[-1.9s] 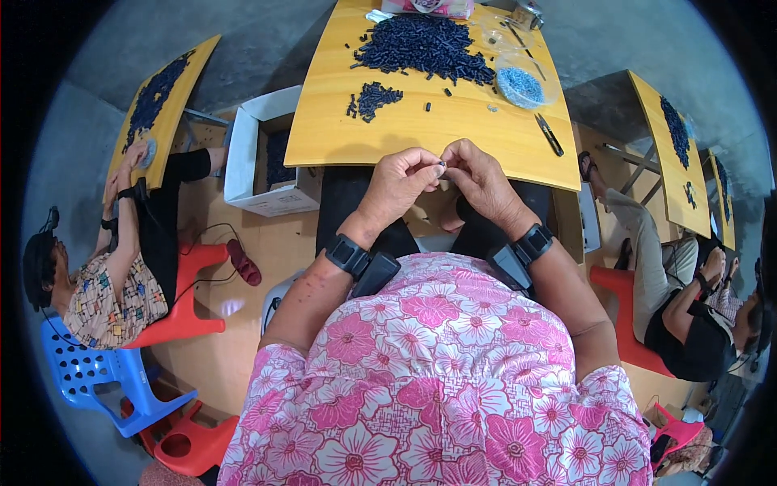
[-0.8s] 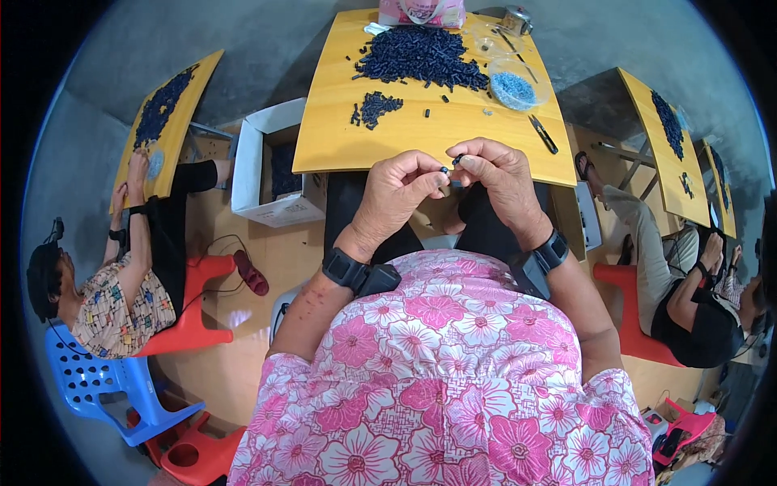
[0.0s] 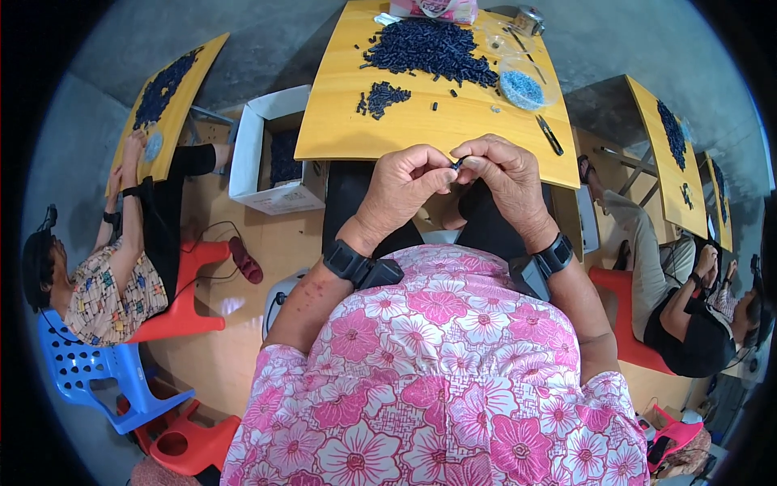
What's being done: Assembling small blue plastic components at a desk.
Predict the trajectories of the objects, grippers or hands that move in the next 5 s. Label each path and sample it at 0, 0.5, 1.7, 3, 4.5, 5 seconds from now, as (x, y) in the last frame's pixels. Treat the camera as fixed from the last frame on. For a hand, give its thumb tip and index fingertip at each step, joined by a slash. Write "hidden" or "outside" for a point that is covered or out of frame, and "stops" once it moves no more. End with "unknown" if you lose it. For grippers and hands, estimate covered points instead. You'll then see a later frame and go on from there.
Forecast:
left hand: (450, 175)/(451, 172) (449, 174)/(449, 173) (442, 166)/(448, 169) (440, 165)/(447, 165) (467, 192)/(461, 149) (463, 190)/(457, 153)
right hand: (469, 163)/(457, 155) (470, 165)/(458, 155) (456, 170)/(447, 152) (446, 179)/(448, 152) (457, 181)/(451, 155) (453, 181)/(448, 158)

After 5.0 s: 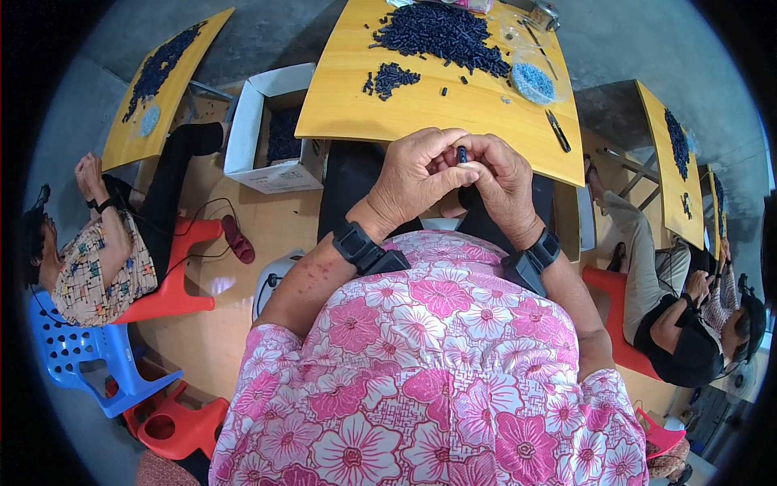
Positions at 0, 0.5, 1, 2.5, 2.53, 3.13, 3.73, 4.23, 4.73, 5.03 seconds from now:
dark blue plastic sleeve: (461, 153) (464, 150) (594, 200) hidden hidden hidden hidden hidden hidden hidden
dark blue plastic cap: (464, 80) (464, 80) (464, 80) (471, 96) (471, 98) (477, 145) (482, 162) (478, 158) (465, 161) (457, 165)
left hand: (473, 178)/(470, 140) (465, 158)/(473, 137) (451, 166)/(458, 151) (430, 188)/(440, 178) (430, 187)/(439, 177) (461, 161)/(466, 150) (473, 165)/(475, 162) (463, 162)/(467, 159) (457, 172)/(458, 170) (452, 175)/(453, 173)
right hand: (464, 169)/(460, 145) (475, 159)/(470, 148) (597, 205)/(597, 199) (477, 103)/(476, 96) (479, 107)/(478, 98) (480, 155)/(481, 140) (486, 170)/(485, 153) (478, 167)/(476, 157) (467, 171)/(463, 162) (500, 134)/(498, 129)

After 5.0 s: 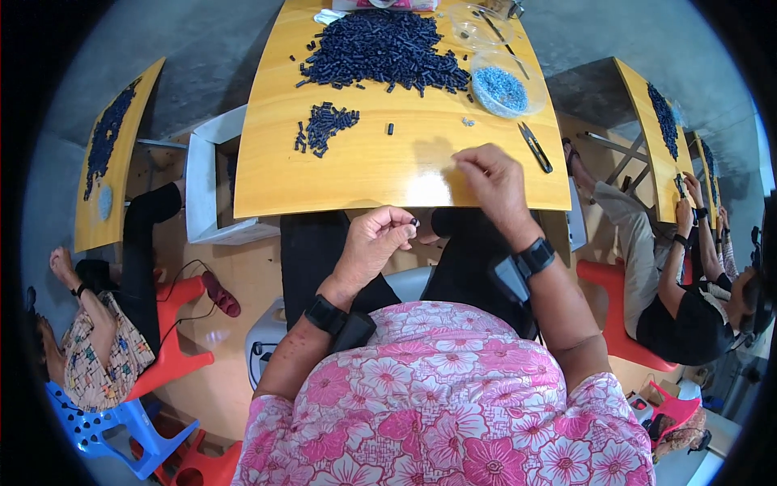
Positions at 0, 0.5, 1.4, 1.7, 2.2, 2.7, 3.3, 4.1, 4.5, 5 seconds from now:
tiny light blue insert: hidden (471, 125) (472, 125) (472, 129) (463, 144) stops
right hand: (462, 167)/(460, 161) (490, 132)/(483, 124) (488, 133)/(483, 124) (487, 134)/(485, 127) (470, 153)/(467, 141) (474, 151)/(472, 143) (473, 151)/(469, 146) (467, 151)/(465, 142) (468, 148)/(471, 145) (472, 150)/(469, 146)

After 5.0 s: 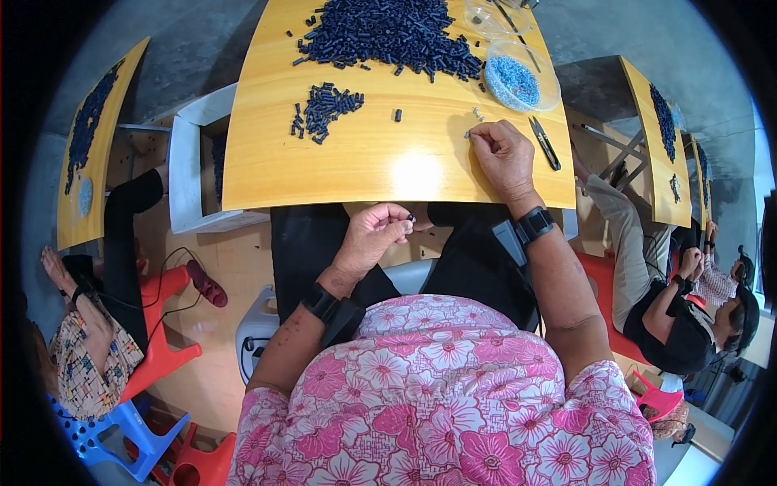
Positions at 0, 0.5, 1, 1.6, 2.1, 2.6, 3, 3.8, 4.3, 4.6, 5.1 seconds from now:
tiny light blue insert: (467, 135) (465, 140) (467, 137) (468, 140) (469, 140) (468, 138) (453, 162) (453, 157) (444, 153) (453, 151) (444, 135)
right hand: (479, 142)/(477, 137) (471, 142)/(473, 133) (476, 145)/(475, 134) (478, 141)/(478, 137) (477, 146)/(477, 143) (481, 143)/(481, 141) (481, 141)/(482, 138) (460, 162)/(455, 150) (458, 157)/(450, 154) (460, 159)/(455, 153) (526, 95)/(527, 79)

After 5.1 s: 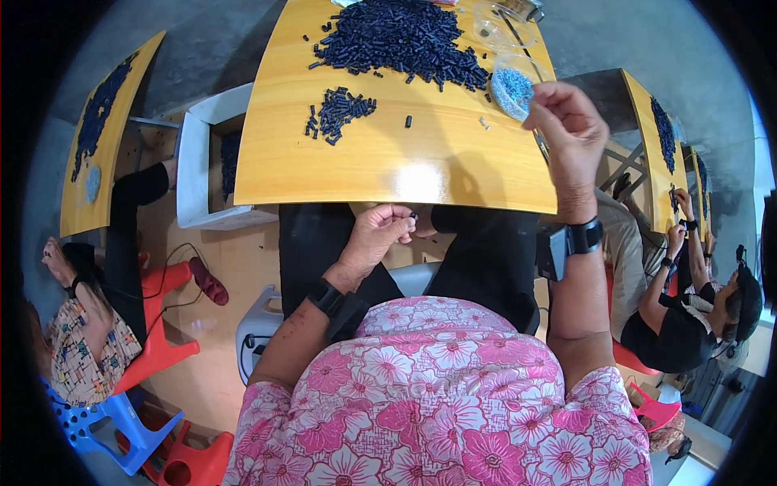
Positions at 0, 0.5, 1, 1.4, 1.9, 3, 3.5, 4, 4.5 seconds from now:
dark blue plastic cap: (413, 215) (413, 215) (414, 216) (389, 214) hidden hidden (369, 231) (373, 238) (381, 238)
tiny light blue insert: (453, 141) (443, 124) stops
left hand: (408, 221)/(413, 218) (409, 220)/(413, 217) (406, 217)/(408, 210) (388, 215)/(393, 214) (381, 219)/(385, 217) (366, 217)/(371, 214) (366, 231)/(370, 230) (369, 239)/(374, 238) (376, 238)/(380, 237)
right hand: (533, 106)/(534, 90) (485, 149)/(480, 136) (484, 150)/(480, 145) (483, 193)/(483, 187) (542, 261)/(540, 255) (525, 275)/(514, 273) (521, 287)/(520, 291) (528, 216)/(526, 213) (497, 146)/(496, 142)

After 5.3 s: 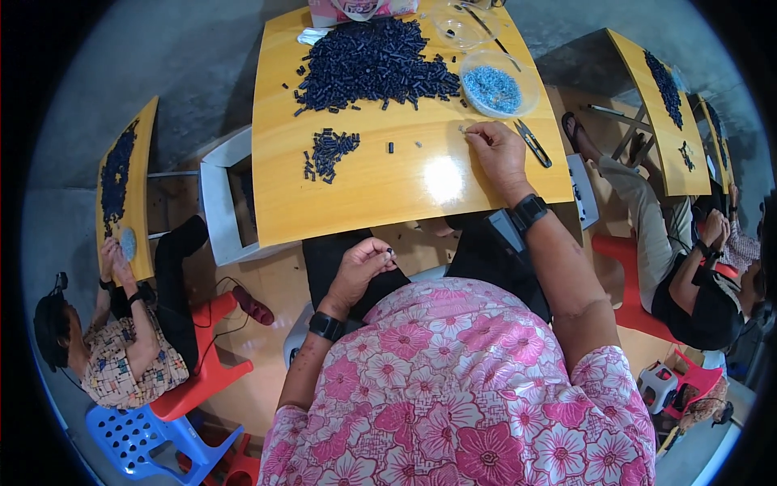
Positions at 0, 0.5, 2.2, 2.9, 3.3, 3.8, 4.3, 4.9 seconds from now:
dark blue plastic cap: (390, 252) (383, 250) (407, 225) (395, 227) (393, 234) (383, 240) (382, 236) (372, 243)
tiny light blue insert: (464, 131) (483, 156) (401, 241) (384, 235) (384, 240) hidden hidden hidden
left hand: (385, 254)/(390, 253) (379, 253)/(383, 250) (404, 235)/(407, 232) (390, 225)/(396, 223) (390, 243)/(392, 237) (382, 248)/(383, 243) (380, 244)/(382, 240) (369, 248)/(371, 244)
right hand: (470, 136)/(474, 133) (483, 159)/(481, 157) (416, 226)/(410, 225) (407, 235)/(387, 221) (422, 181)/(417, 173) (394, 160)/(380, 153) (349, 172)/(339, 169) (372, 191)/(367, 182)

